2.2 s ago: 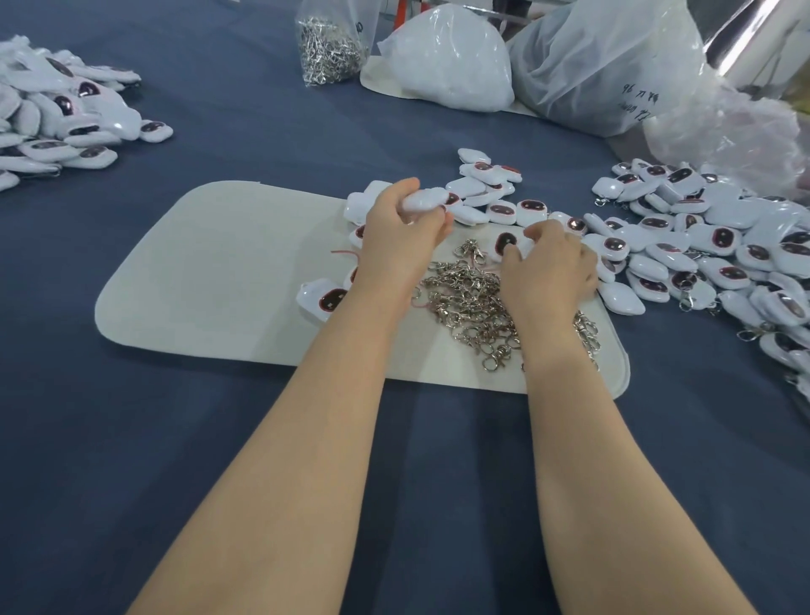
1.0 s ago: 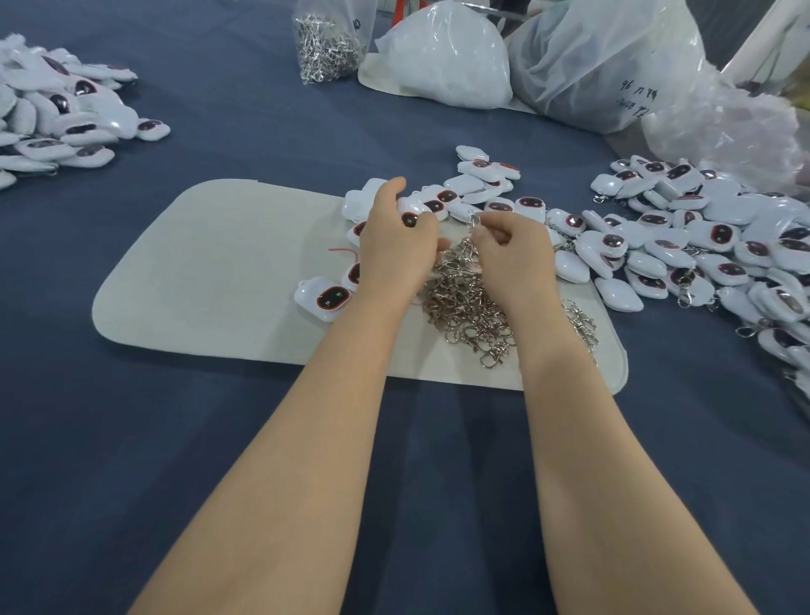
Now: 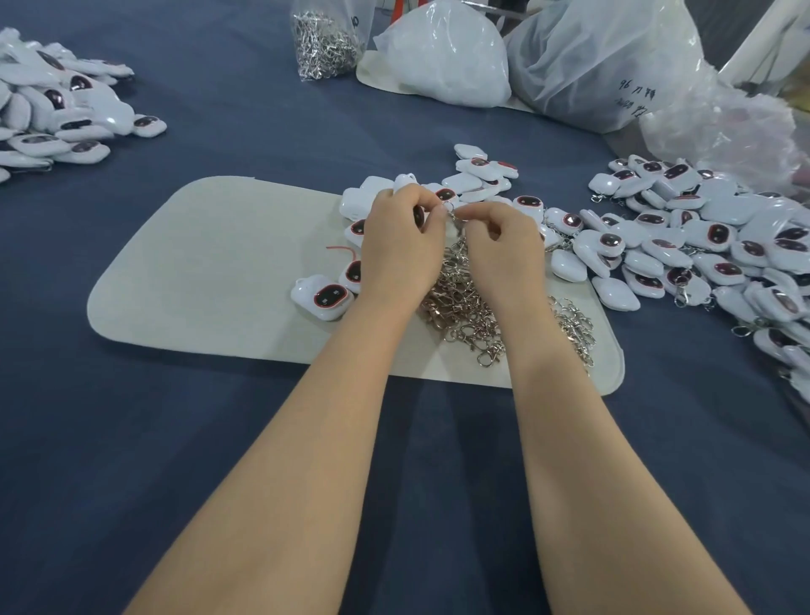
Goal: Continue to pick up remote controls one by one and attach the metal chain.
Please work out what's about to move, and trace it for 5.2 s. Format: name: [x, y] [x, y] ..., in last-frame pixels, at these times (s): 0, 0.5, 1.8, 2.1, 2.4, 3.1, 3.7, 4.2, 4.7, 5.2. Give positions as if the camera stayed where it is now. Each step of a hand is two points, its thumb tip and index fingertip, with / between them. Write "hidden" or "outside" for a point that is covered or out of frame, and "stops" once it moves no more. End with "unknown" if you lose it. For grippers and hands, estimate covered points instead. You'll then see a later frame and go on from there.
white remote control with dark red button panel: [423, 216] [427, 219] [428, 219] [423, 216] [424, 219] [427, 218] [426, 218] [431, 220] [442, 217] [442, 216]
small metal keychain clasp: [453, 217] [449, 219] [447, 213] [445, 212] [449, 215] [450, 214] [446, 216] [451, 220] [478, 216] [477, 215]
left hand: [438, 204]/[444, 210] [442, 209]/[447, 214] [439, 209]/[441, 212] [433, 207]/[439, 214] [438, 211]/[445, 217] [439, 209]/[443, 215] [431, 209]/[437, 214] [437, 213]/[443, 216] [454, 208]/[433, 182] [458, 216]/[454, 198]
right hand: [475, 220]/[452, 207] [456, 220]/[445, 212] [460, 216]/[449, 205] [452, 220]/[446, 207] [458, 218]/[458, 207] [456, 219]/[458, 209] [451, 222]/[453, 215] [452, 230]/[457, 221] [480, 220]/[485, 213] [485, 220]/[485, 210]

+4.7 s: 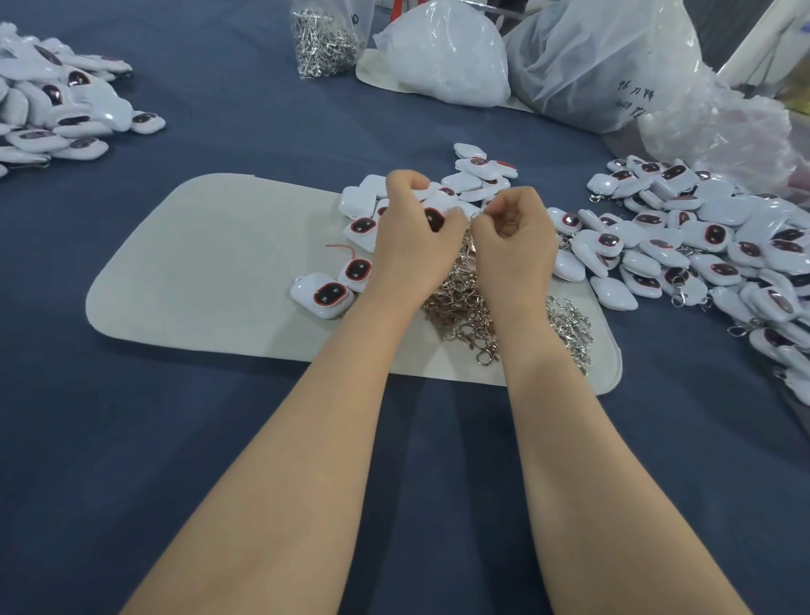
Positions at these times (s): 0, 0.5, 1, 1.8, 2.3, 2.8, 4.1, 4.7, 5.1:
white remote control with dark red button panel: [442, 216] [441, 215] [438, 215] [436, 214] [433, 215] [432, 207] stops
small metal keychain clasp: [477, 216] [477, 214] [468, 215] [465, 217] [457, 221] [461, 207] [444, 218] [461, 210] [459, 207]
left hand: [454, 207]/[433, 181] [457, 215]/[454, 197] [452, 209]/[445, 191] [448, 212]/[443, 192] [443, 211]/[435, 193] [436, 199]/[440, 185] [414, 198]/[405, 193] [428, 206]/[427, 204] [426, 198]/[429, 198]
right hand: [480, 220]/[485, 213] [485, 219]/[485, 209] [476, 216]/[472, 209] [476, 215]/[472, 210] [467, 219]/[460, 218] [465, 215]/[460, 196] [454, 212]/[449, 206] [469, 195]/[469, 190] [465, 193]/[464, 189]

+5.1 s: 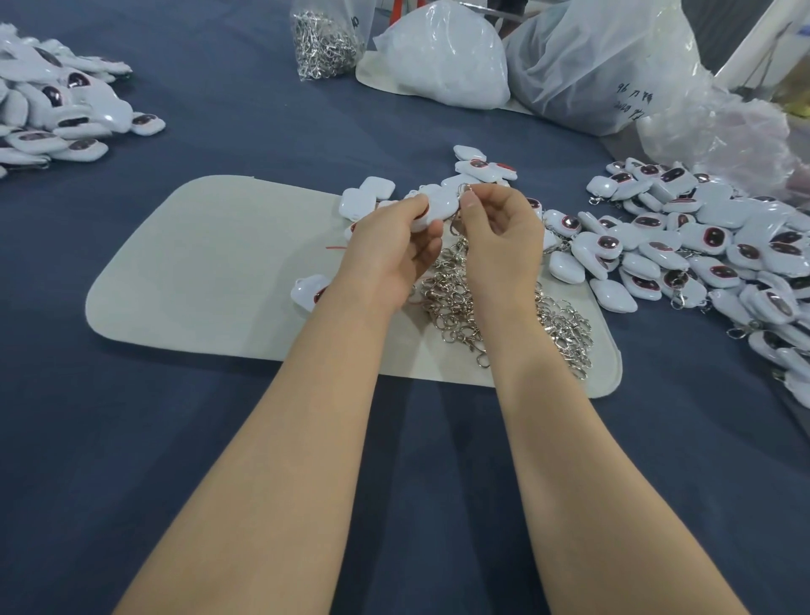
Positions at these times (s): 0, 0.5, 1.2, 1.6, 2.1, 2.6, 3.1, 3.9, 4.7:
white remote control with dark red button panel: [433, 204] [424, 198] [421, 198] [427, 203] [418, 198] [429, 190] [421, 191] [418, 203] [430, 187]
small metal keychain clasp: [459, 209] [455, 212] [446, 220] [449, 219] [437, 226] [447, 225] [445, 214] [438, 217] [447, 229]
left hand: [426, 200]/[430, 200] [422, 188]/[427, 165] [412, 185]/[412, 177] [417, 197]/[421, 201] [412, 185]/[413, 164] [431, 183]/[443, 155] [412, 177]/[413, 159] [404, 198]/[408, 195] [432, 177]/[433, 171]
right hand: [465, 195]/[464, 191] [466, 207]/[458, 209] [456, 205]/[454, 200] [458, 199]/[455, 194] [463, 204]/[456, 209] [463, 217]/[455, 227] [456, 205]/[451, 208] [446, 206]/[443, 205] [453, 219]/[445, 227]

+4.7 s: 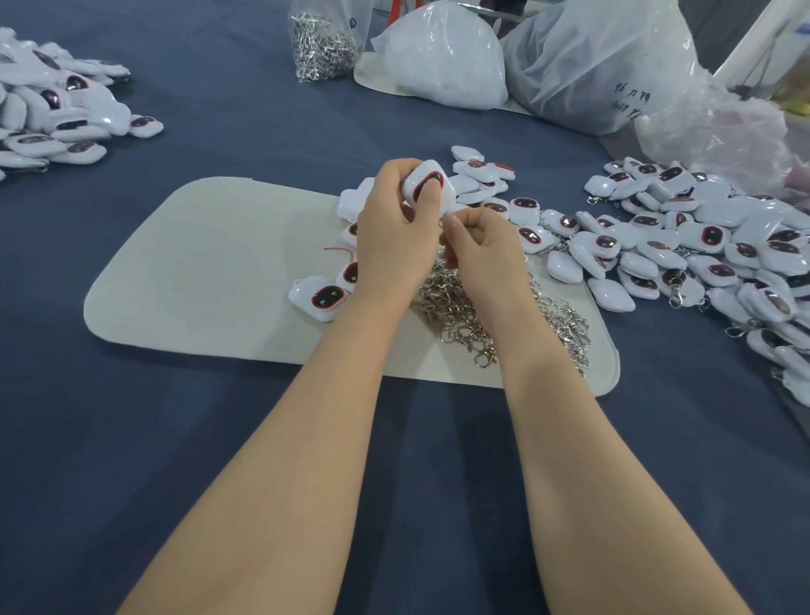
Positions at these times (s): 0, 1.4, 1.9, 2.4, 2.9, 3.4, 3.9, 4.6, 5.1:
white remote control with dark red button panel: [428, 188] [659, 313] stops
white remote control with dark red button panel: hidden [467, 205] [332, 179] [343, 179] [401, 175] [356, 155] [418, 213] [425, 227] [424, 233]
small metal keychain clasp: [444, 230] [683, 338] stops
small metal keychain clasp: hidden hidden hidden hidden hidden hidden [443, 257] [463, 228] [452, 223]
left hand: [429, 177]/[430, 172] [431, 169]/[432, 207] [322, 188]/[320, 177] [331, 189]/[333, 181] [386, 177]/[389, 167] [338, 160]/[343, 153] [418, 211]/[412, 202] [430, 218]/[433, 195] [444, 220]/[446, 222]
right hand: [450, 220]/[442, 227] [498, 196]/[487, 196] [392, 253]/[394, 231] [418, 245]/[422, 233] [419, 243]/[428, 229] [407, 293]/[436, 239] [450, 252]/[444, 251] [474, 217]/[457, 203] [461, 222]/[452, 208]

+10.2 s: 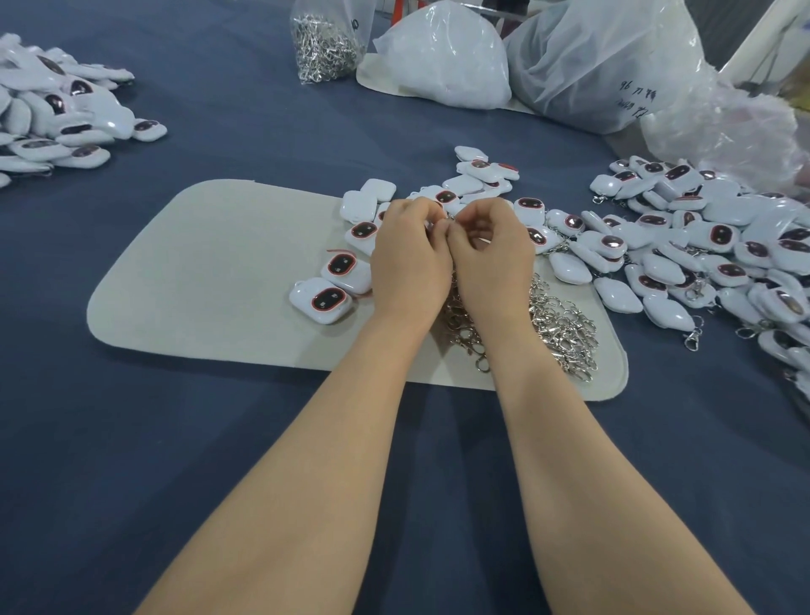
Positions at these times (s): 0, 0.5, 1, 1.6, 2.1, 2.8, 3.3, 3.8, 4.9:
white remote control with dark red button panel: [430, 230] [431, 230] [449, 224] [443, 227] [439, 226] [429, 215] [437, 205] [437, 209] [433, 212]
small metal keychain clasp: [449, 221] [451, 221] [477, 222] [468, 227] [464, 229] [460, 220] [467, 219] [469, 216] [463, 220]
left hand: [433, 218]/[442, 220] [435, 220]/[445, 220] [458, 222]/[437, 195] [451, 219]/[442, 200] [452, 219]/[443, 202] [427, 207]/[420, 194] [436, 204]/[432, 175] [424, 202]/[424, 186] [421, 204]/[418, 199]
right hand: [454, 226]/[456, 217] [453, 230]/[457, 223] [479, 227]/[483, 218] [476, 227]/[472, 218] [475, 226]/[466, 221] [472, 214]/[462, 207] [468, 223]/[467, 209] [478, 209]/[479, 203] [468, 214]/[468, 208]

